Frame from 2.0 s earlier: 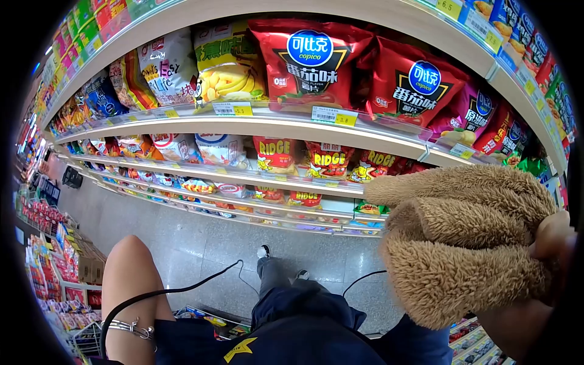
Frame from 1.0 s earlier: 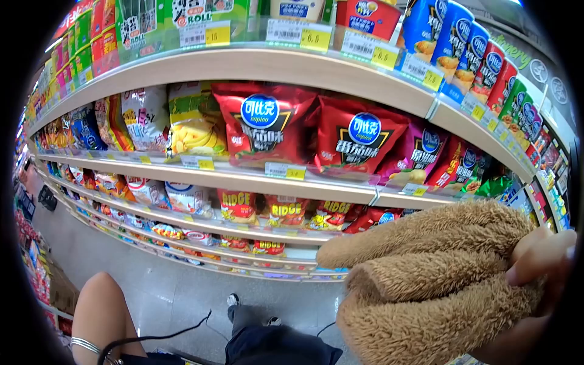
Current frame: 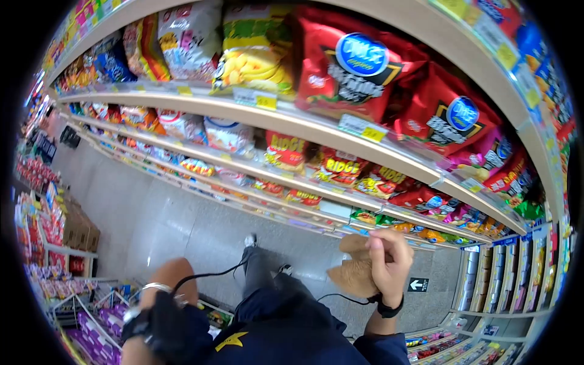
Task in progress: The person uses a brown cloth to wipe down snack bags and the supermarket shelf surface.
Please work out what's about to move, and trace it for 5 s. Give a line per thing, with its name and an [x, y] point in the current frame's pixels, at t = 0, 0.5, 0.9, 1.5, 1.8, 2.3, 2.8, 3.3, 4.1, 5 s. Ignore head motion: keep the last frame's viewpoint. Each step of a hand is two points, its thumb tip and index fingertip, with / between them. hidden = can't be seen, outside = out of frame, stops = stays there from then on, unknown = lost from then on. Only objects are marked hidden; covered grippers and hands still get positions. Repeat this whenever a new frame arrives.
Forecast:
brown fluffy cloth: [354, 268] [288, 245] [258, 192] [256, 190] [263, 191] [260, 192] [275, 206] [291, 224] [299, 252] [346, 272]
red and yellow RIDGE chip bag: [285, 151] [285, 151] [285, 151] [285, 151] [285, 151] [285, 151] [281, 157] [281, 151] [280, 248] [318, 276]
right hand: [374, 239]/[374, 233] [304, 216]/[309, 208] [256, 217]/[267, 197] [279, 198]/[282, 193] [290, 190]/[274, 177] [264, 179]/[285, 170] [279, 190]/[293, 179] [293, 209]/[304, 202] [287, 259]/[289, 244] [350, 268]/[343, 256]

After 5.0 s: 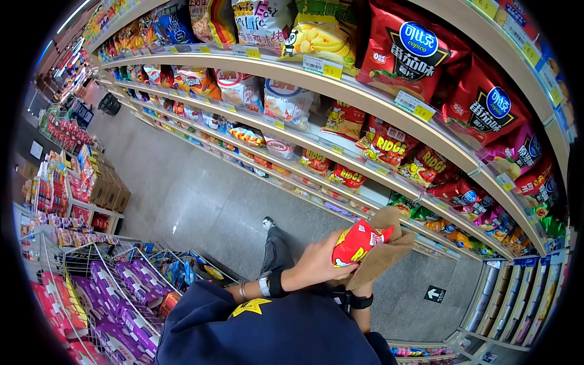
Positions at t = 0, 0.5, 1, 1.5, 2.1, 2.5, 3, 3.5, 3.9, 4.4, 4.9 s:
brown fluffy cloth: [381, 248] [348, 262] [359, 249] [370, 248] [359, 256] [360, 248] [351, 266] [358, 265] [353, 263] [375, 257] [367, 240]
red and yellow RIDGE chip bag: [358, 243] [351, 223] [351, 226] [355, 236] [352, 224] [342, 229] [344, 228] [351, 223] [339, 225] [342, 235] [340, 242]
left hand: [353, 267]/[346, 227] [347, 245]/[336, 213] [348, 248]/[338, 217] [350, 252]/[344, 223] [353, 244]/[341, 216] [342, 249]/[331, 220] [344, 243]/[333, 220] [343, 243]/[329, 215] [324, 235]/[322, 215] [339, 241]/[335, 222] [343, 251]/[341, 229]
right hand: [386, 244]/[381, 233] [353, 257]/[353, 245] [366, 243]/[362, 232] [378, 241]/[370, 234] [369, 248]/[365, 240] [369, 241]/[365, 231] [359, 258]/[355, 251] [366, 265]/[366, 257] [362, 269]/[357, 259] [395, 270]/[384, 249] [354, 256]/[359, 241]

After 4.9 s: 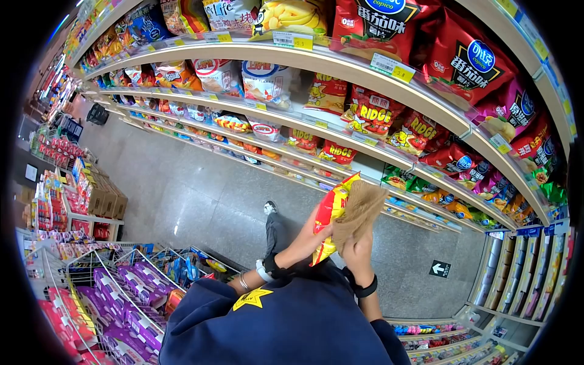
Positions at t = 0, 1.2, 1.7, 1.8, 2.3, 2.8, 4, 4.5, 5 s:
brown fluffy cloth: [359, 212] [355, 215] [373, 221] [371, 224] [384, 226] [363, 233] [369, 228] [367, 226] [333, 234]
red and yellow RIDGE chip bag: [330, 217] [325, 227] [341, 238] [341, 227] [351, 234] [338, 214] [326, 203] [313, 195] [335, 193]
left hand: [334, 226]/[330, 203] [336, 229]/[336, 214] [345, 238]/[343, 218] [341, 230]/[339, 211] [347, 241]/[346, 217] [323, 215]/[332, 204] [331, 222]/[316, 202] [324, 214]/[300, 194] [343, 221]/[319, 190]
right hand: [346, 230]/[350, 214] [349, 238]/[353, 223] [367, 229]/[369, 215] [358, 234]/[363, 220] [369, 228]/[374, 214] [344, 244]/[349, 229] [355, 221]/[368, 213] [381, 216]/[377, 208] [318, 228]/[344, 202]

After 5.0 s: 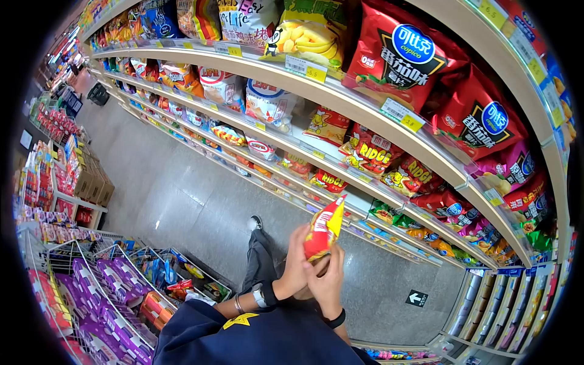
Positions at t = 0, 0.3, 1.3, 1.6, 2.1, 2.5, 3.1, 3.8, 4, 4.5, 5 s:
brown fluffy cloth: [317, 270] [316, 280] [326, 172] [323, 159] [313, 155] [312, 163] [288, 218] [266, 155] [260, 135] [259, 134] [255, 135]
red and yellow RIDGE chip bag: [324, 230] [329, 229] [327, 129] [318, 128] [313, 130] stops
white and blue Oishi snack bag: [270, 105] [270, 105] [270, 105] [270, 105] [270, 105] [270, 105] [270, 105] [270, 105] [270, 105] [256, 107] [261, 108]
left hand: [327, 258]/[309, 226] [320, 264]/[324, 236] [298, 143]/[303, 123] [303, 133]/[309, 113] [303, 133]/[307, 117] [284, 155]/[298, 145] [251, 240]/[249, 236] [219, 191]/[222, 192] [222, 129]/[226, 122] [247, 104]/[251, 89] [250, 105]/[254, 89]
right hand: [303, 263]/[331, 241] [317, 248]/[329, 238] [333, 142]/[348, 133] [338, 131]/[346, 129] [331, 132]/[339, 129] [331, 146]/[341, 141] [309, 203]/[312, 196] [284, 135]/[287, 131] [279, 110]/[290, 107] [271, 108]/[281, 111] [262, 112]/[282, 111]

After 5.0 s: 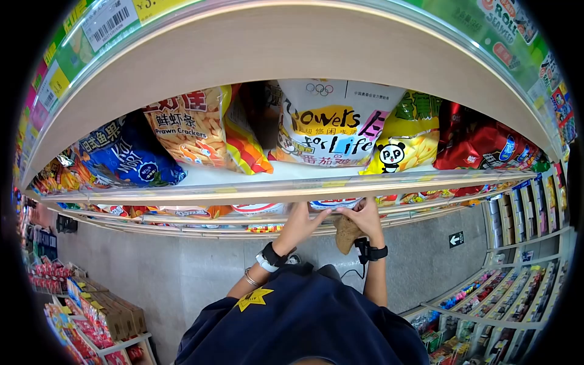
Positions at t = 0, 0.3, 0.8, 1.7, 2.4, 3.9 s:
brown fluffy cloth: [347, 234] [349, 239] [354, 230] [362, 279] [451, 274] [442, 283]
white and blue Oishi snack bag: [334, 204] [339, 206] [341, 203] [353, 238] [398, 275] [396, 296]
left hand: [330, 211]/[315, 188] [332, 218]/[313, 192] [336, 199]/[325, 184] [351, 256]/[329, 223] [402, 303]/[378, 274] [403, 317]/[388, 305]
right hand: [339, 209]/[352, 195] [344, 215]/[359, 201] [356, 193]/[363, 187] [372, 262]/[366, 257] [456, 272]/[458, 266] [439, 291]/[442, 285]

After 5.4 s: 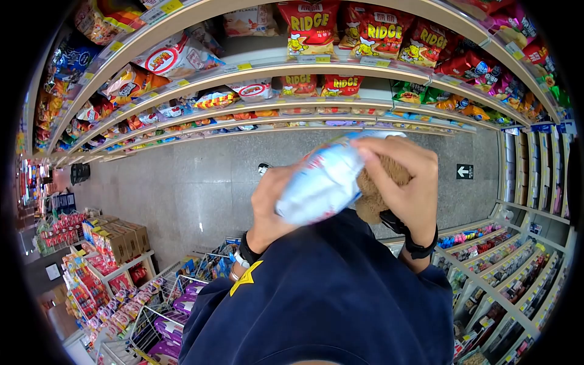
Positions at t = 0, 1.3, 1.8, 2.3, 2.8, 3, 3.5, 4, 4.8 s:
brown fluffy cloth: [381, 182] [356, 162] [381, 141] [340, 178] [341, 177] [357, 172] [337, 189] [408, 160] [363, 175]
white and blue Oishi snack bag: [324, 180] [319, 164] [317, 173] [318, 164] [320, 163] [319, 168] [323, 163] [330, 183] [314, 180]
left hand: [319, 207]/[299, 175] [321, 201]/[297, 172] [318, 204]/[294, 176] [322, 199]/[300, 174] [321, 201]/[293, 172] [321, 202]/[292, 174] [322, 200]/[297, 172] [311, 201]/[303, 183] [293, 191]/[298, 183]
right hand: [363, 158]/[361, 148] [349, 176]/[344, 158] [373, 152]/[369, 134] [332, 186]/[333, 165] [338, 190]/[335, 167] [350, 177]/[351, 160] [334, 194]/[334, 179] [405, 151]/[411, 136] [359, 194]/[355, 184]

